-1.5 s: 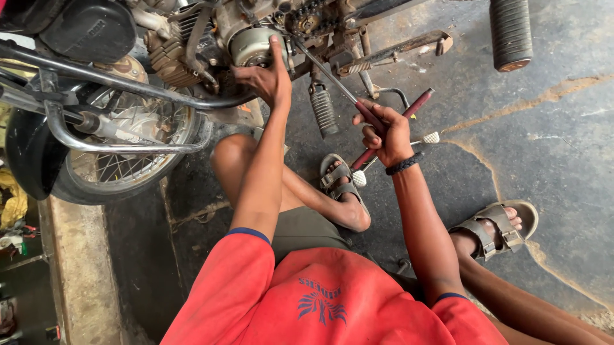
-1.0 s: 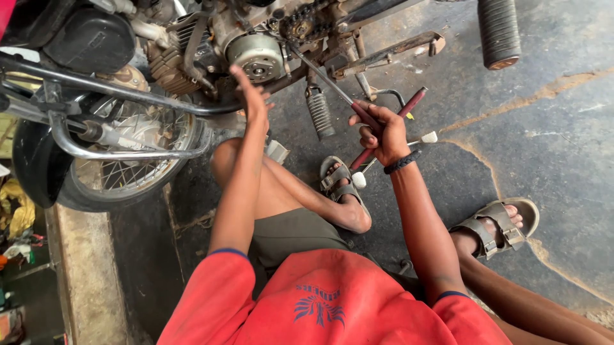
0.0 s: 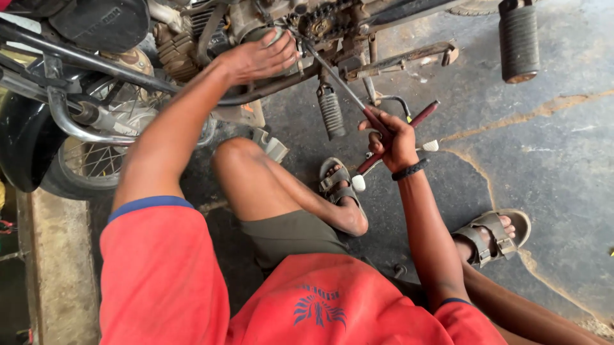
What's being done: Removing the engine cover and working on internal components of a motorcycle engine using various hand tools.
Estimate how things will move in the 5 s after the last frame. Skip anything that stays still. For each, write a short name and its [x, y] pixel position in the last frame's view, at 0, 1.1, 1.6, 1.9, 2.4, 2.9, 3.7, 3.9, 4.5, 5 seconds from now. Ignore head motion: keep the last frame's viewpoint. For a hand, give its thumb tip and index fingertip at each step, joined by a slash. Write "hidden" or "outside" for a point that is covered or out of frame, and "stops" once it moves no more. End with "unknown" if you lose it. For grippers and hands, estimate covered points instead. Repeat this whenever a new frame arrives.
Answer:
T-handle socket wrench with red grip: [360, 104] [374, 122] [366, 134] [359, 137] [354, 137] stops
round metal flywheel: [272, 48] [282, 63] [279, 71] [274, 71] [265, 72] stops
left hand: [272, 66]/[299, 50] [293, 83]/[311, 65] [295, 80]/[292, 68] [294, 87]/[275, 70] [285, 89]/[255, 75] [285, 92]/[260, 72] [279, 93]/[262, 69] [279, 94]/[266, 70] [277, 95]/[271, 67] [286, 91]/[258, 72]
right hand: [386, 114]/[367, 109] [404, 139]/[384, 131] [391, 148]/[373, 138] [380, 150]/[362, 139] [379, 147]/[358, 138] [380, 145]/[360, 137] [380, 146]/[358, 138] stops

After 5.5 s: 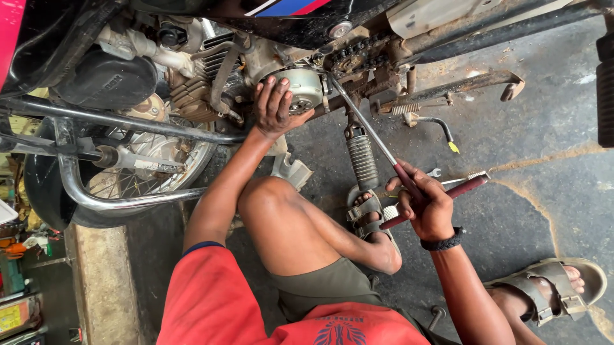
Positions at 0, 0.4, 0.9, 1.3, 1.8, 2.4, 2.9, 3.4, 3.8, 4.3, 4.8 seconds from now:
T-handle socket wrench with red grip: [390, 159] [384, 159] [351, 170] [340, 170] [375, 176] [446, 198] stops
round metal flywheel: [296, 91] [293, 87] [289, 96] [242, 93] stops
left hand: [315, 107]/[290, 94] [307, 105]/[299, 86] [305, 125]/[301, 92] [339, 148]/[332, 135] [347, 155]/[344, 160] [365, 184]/[354, 173] [346, 194]/[336, 177] [336, 186]/[332, 173] [341, 183]/[333, 172] [392, 167]/[373, 150] [383, 240]/[406, 216]
right hand: [420, 176]/[396, 161] [411, 179]/[389, 160] [358, 201]/[354, 173] [331, 208]/[343, 177] [382, 193]/[387, 187] [451, 184]/[458, 181] [470, 172]/[474, 168] [491, 156]/[492, 150] [489, 153]/[491, 148] [591, 157]/[591, 153] unknown

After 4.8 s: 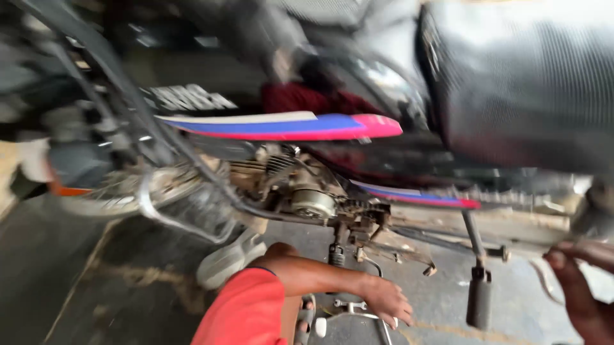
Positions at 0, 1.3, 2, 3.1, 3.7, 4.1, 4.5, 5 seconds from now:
green-handled screwdriver: hidden hidden hidden hidden [120, 232] [153, 279] outside outside
left hand: [393, 328]/[406, 319] outside outside outside [246, 237]/[258, 229] [23, 169]/[31, 163] outside outside/[8, 312]
right hand: [558, 260]/[566, 263] [327, 203]/[337, 194] [320, 193]/[325, 184] unknown

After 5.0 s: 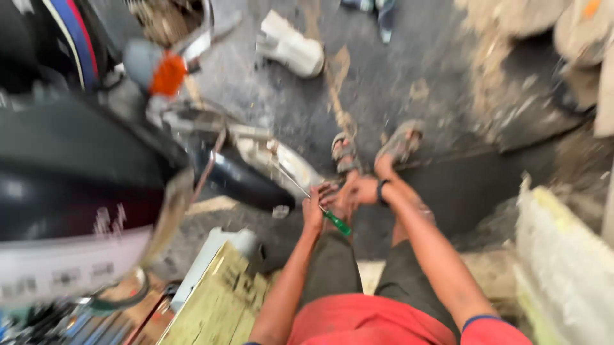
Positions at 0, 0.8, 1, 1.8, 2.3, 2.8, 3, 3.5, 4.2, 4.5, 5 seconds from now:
green-handled screwdriver: [317, 204] [295, 50] outside outside outside outside outside outside outside outside outside
blue-green cloth rag: [376, 10] [309, 9] outside outside outside outside stops
left hand: [312, 188]/[328, 185] [286, 41]/[298, 30] outside outside outside outside outside outside outside outside outside
right hand: [347, 198]/[347, 194] [325, 13]/[319, 3] outside outside outside outside outside outside outside outside outside

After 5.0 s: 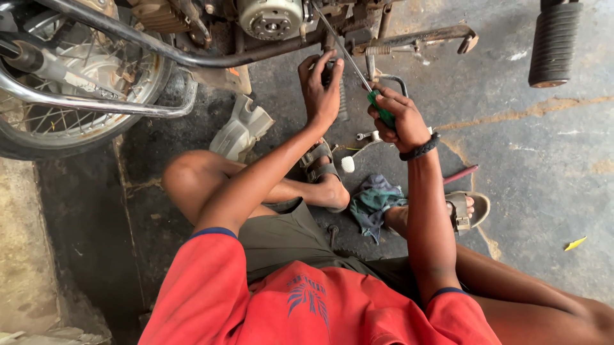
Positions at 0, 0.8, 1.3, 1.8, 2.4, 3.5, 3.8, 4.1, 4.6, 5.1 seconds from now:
green-handled screwdriver: [361, 77] [360, 76] [361, 67] [342, 80] [374, 54] [344, 80] [335, 78] [342, 70] [342, 75] [344, 76]
left hand: [341, 64]/[333, 53] [349, 70]/[329, 43] [346, 72]/[330, 42] [329, 61]/[327, 50] [337, 61]/[325, 50] [327, 64]/[317, 54] [331, 56]/[322, 48] [336, 51]/[336, 42] [338, 56]/[339, 47] [341, 55]/[340, 46]
right hand: [381, 98]/[369, 85] [379, 98]/[368, 82] [386, 88]/[372, 75] [355, 101]/[346, 83] [398, 67]/[381, 60] [358, 92]/[356, 94] [352, 91]/[348, 94] [359, 86]/[348, 76] [355, 94]/[348, 77] [358, 95]/[349, 77]

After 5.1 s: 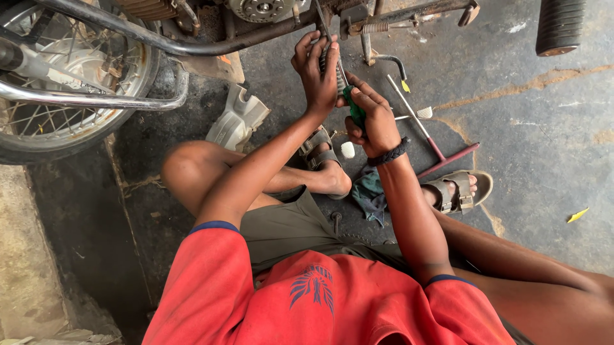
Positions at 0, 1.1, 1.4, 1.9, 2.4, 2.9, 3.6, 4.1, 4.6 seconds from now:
green-handled screwdriver: [341, 72] [306, 65] [309, 65] [305, 67] [301, 65] [292, 69] [287, 74] [291, 73] [295, 72]
left hand: [335, 49]/[334, 39] [308, 33]/[318, 33] [313, 34]/[320, 41] [311, 35]/[314, 49] [309, 36]/[313, 50] [303, 41]/[308, 54] [301, 44]/[305, 57] [301, 40]/[308, 49] [306, 38]/[311, 49]
right hand: [356, 92]/[346, 72] [309, 78]/[298, 82] [314, 79]/[304, 82] [303, 78]/[294, 86] [294, 80]/[287, 87] [287, 83]/[276, 85] [284, 83]/[271, 86] [289, 87]/[280, 96] [290, 79]/[283, 89]

